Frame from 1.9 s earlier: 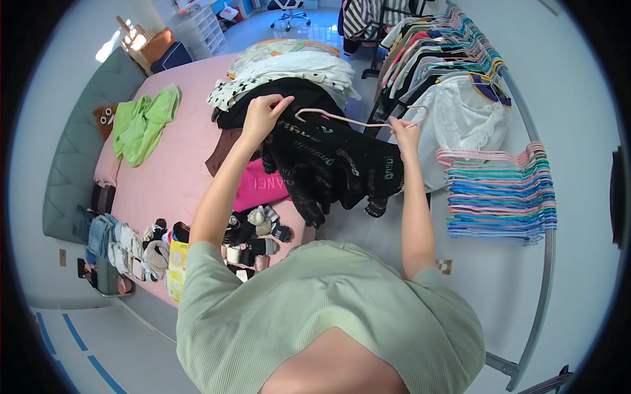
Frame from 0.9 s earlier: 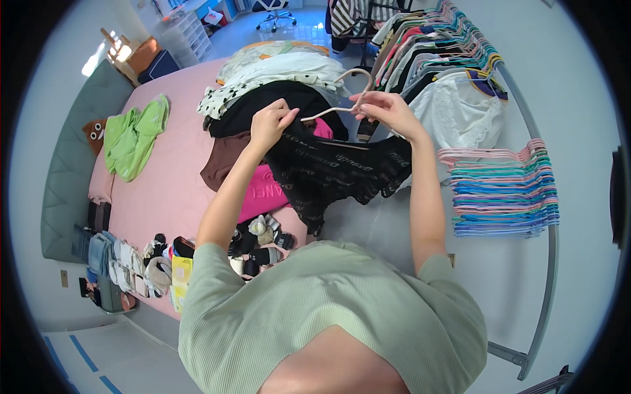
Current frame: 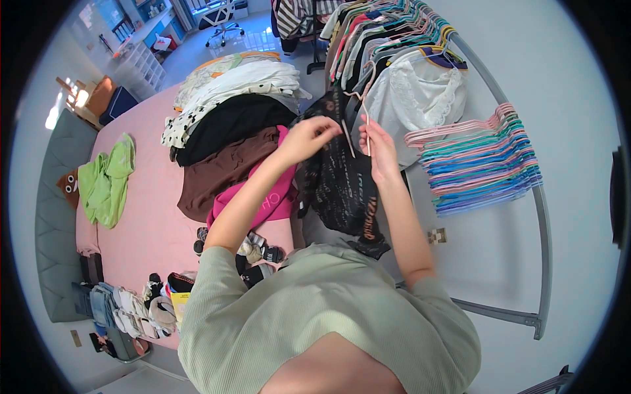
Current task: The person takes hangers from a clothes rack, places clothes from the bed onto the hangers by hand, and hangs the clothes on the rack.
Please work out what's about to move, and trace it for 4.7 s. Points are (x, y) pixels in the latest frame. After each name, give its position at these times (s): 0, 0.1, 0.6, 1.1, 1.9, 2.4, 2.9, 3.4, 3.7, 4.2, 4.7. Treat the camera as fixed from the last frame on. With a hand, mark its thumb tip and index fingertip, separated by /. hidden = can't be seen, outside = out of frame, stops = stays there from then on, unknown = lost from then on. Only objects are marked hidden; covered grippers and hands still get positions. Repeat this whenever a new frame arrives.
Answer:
black top with printed lettering: (343, 182) (343, 183) (321, 172) (340, 143) (429, 108) (422, 107) (401, 107) stops
pale pink hanger: (365, 113) (364, 114) (350, 96) (386, 72) (447, 54) (441, 56) stops
left hand: (333, 133)/(336, 130) (345, 146)/(345, 135) (306, 139)/(309, 127) (329, 95)/(332, 89) (412, 62)/(412, 58) (407, 67)/(409, 61) (387, 71)/(389, 69) (379, 137)/(383, 137) (409, 156)/(412, 154) (472, 207)/(478, 200) (478, 201)/(485, 197)
right hand: (365, 126)/(359, 117) (363, 121)/(360, 111) (332, 116)/(337, 99) (367, 81)/(368, 69) (431, 46)/(430, 47) (418, 50)/(434, 57) (395, 60)/(395, 51) (405, 138)/(407, 127) (457, 177)/(458, 167) (498, 205)/(505, 199) (506, 205)/(502, 191)

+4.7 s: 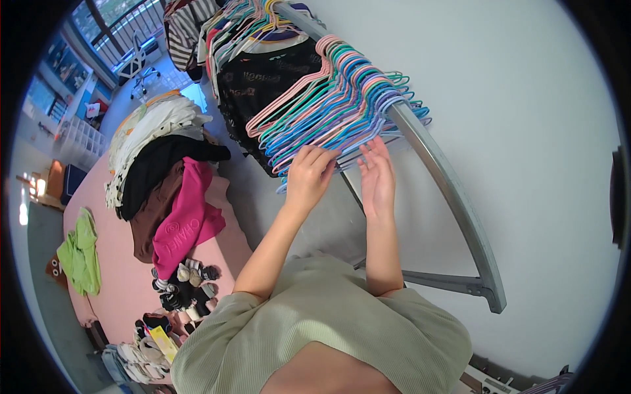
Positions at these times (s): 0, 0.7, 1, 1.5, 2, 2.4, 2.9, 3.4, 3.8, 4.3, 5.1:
light blue hanger: (370, 138) (290, 157) (217, 172) (161, 206) (163, 219) (189, 223) (179, 235) (163, 220) (156, 210) (154, 193) (193, 199)
magenta Chanel sweater: (187, 219) (187, 219) (187, 219) (187, 219) (187, 219) (187, 219) (188, 228) (176, 205) (180, 202) (189, 176) (220, 186)
left hand: (333, 162)/(337, 154) (246, 184)/(247, 174) (192, 203)/(193, 198) (163, 211)/(141, 189) (157, 235)/(156, 228) (169, 254)/(164, 251) (173, 272)/(163, 281) (134, 223)/(127, 217) (141, 219)/(136, 217) (181, 214)/(167, 202) (200, 216)/(192, 206)
right hand: (374, 152)/(374, 136) (293, 183)/(290, 153) (218, 205)/(214, 171) (160, 219)/(156, 200) (162, 220)/(166, 219) (181, 223)/(180, 223) (175, 237)/(172, 237) (159, 230)/(160, 222) (146, 206)/(158, 205) (143, 181)/(146, 186) (182, 179)/(185, 186)

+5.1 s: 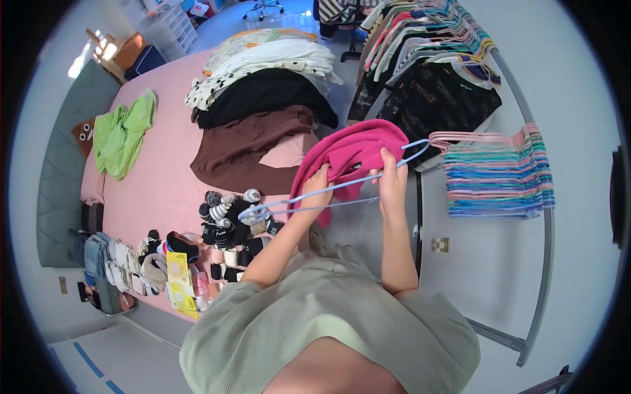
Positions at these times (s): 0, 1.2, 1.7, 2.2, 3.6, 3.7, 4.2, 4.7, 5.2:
light blue hanger: (380, 173) (426, 239) (436, 243) (496, 215) (477, 186) (451, 188) (417, 195) (418, 210) (434, 220)
magenta Chanel sweater: (347, 158) (380, 234) (385, 228) (356, 223) (370, 237) (369, 238) (367, 228) (376, 233) (389, 244)
left hand: (330, 179)/(326, 164) (359, 230)/(352, 228) (377, 212)/(377, 210) (391, 201)/(382, 195) (400, 207)/(396, 212) (405, 211)/(400, 217) (368, 186)/(365, 193) (364, 183)/(351, 196) (373, 209)/(359, 205)
right hand: (384, 148)/(379, 155) (442, 225)/(433, 232) (447, 229)/(434, 236) (501, 223)/(489, 229) (487, 198)/(475, 218) (465, 195)/(458, 214) (432, 195)/(434, 213) (430, 204)/(434, 222) (437, 224)/(425, 221)

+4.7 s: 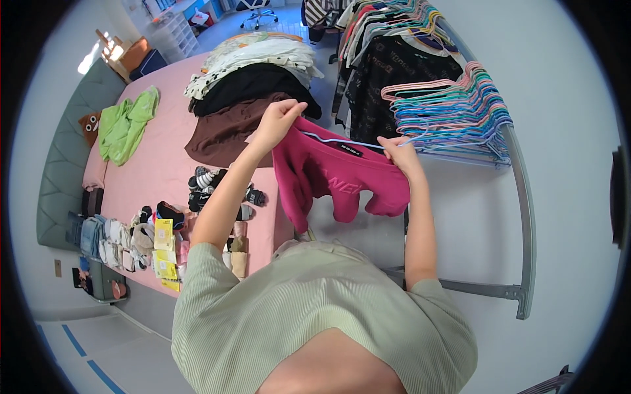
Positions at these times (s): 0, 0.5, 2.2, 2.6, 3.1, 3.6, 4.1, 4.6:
light blue hanger: (370, 145) (373, 135) (363, 138) (350, 105) (350, 72) (351, 49) (397, 26) (435, 32)
magenta Chanel sweater: (337, 177) (347, 183) (347, 193) (334, 172) (321, 142) (319, 101) (359, 68) (412, 68)
left hand: (306, 107)/(297, 121) (317, 130)/(307, 131) (322, 135)/(310, 135) (324, 119)/(327, 118) (315, 118)/(312, 112) (305, 79)/(309, 73) (352, 45)/(356, 41) (395, 42)/(398, 39)
right hand: (380, 139)/(389, 157) (370, 129)/(361, 132) (390, 159)/(380, 160) (366, 134)/(355, 128) (332, 87)/(336, 83) (325, 61)/(334, 58) (373, 27)/(383, 32) (415, 25)/(422, 33)

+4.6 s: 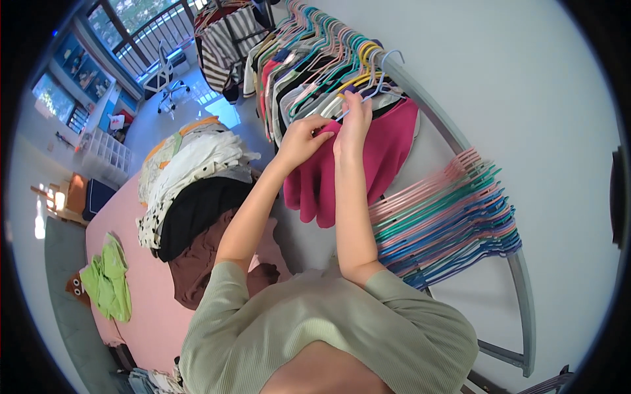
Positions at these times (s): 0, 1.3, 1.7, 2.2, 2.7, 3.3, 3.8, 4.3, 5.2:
magenta Chanel sweater: (365, 158) (346, 161) stops
light blue hanger: hidden hidden hidden (477, 255) (475, 260) (419, 321) (306, 347) (243, 298) (201, 235)
left hand: (329, 135)/(331, 124) (302, 193)/(308, 184) (336, 246)/(344, 238) (417, 285)/(424, 278) (435, 281)/(442, 277) (376, 323)/(376, 321) (302, 322)/(293, 309) (228, 289)/(224, 284) (189, 262)/(190, 259)
right hand: (348, 95)/(359, 91) (318, 160)/(322, 142) (357, 235)/(361, 219) (465, 267)/(474, 259) (473, 271)/(472, 248) (411, 324)/(412, 313) (308, 344)/(298, 340) (248, 299)/(248, 305) (197, 228)/(195, 228)

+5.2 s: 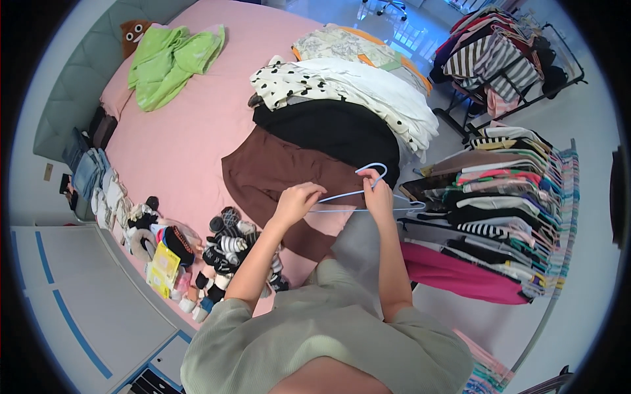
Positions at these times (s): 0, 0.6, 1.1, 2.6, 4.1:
light blue hanger: (365, 194) (354, 129) (361, 166) (293, 190) (369, 322)
plain black garment: (333, 131) (328, 136) (312, 152) (286, 208) (292, 240)
left hand: (319, 194)/(322, 192) (305, 125)/(305, 106) (298, 159)/(295, 157) (269, 177)/(265, 173) (326, 267)/(334, 254)
right hand: (366, 180)/(362, 175) (350, 122)/(353, 111) (350, 164)/(356, 159) (290, 188)/(284, 172) (349, 305)/(347, 295)

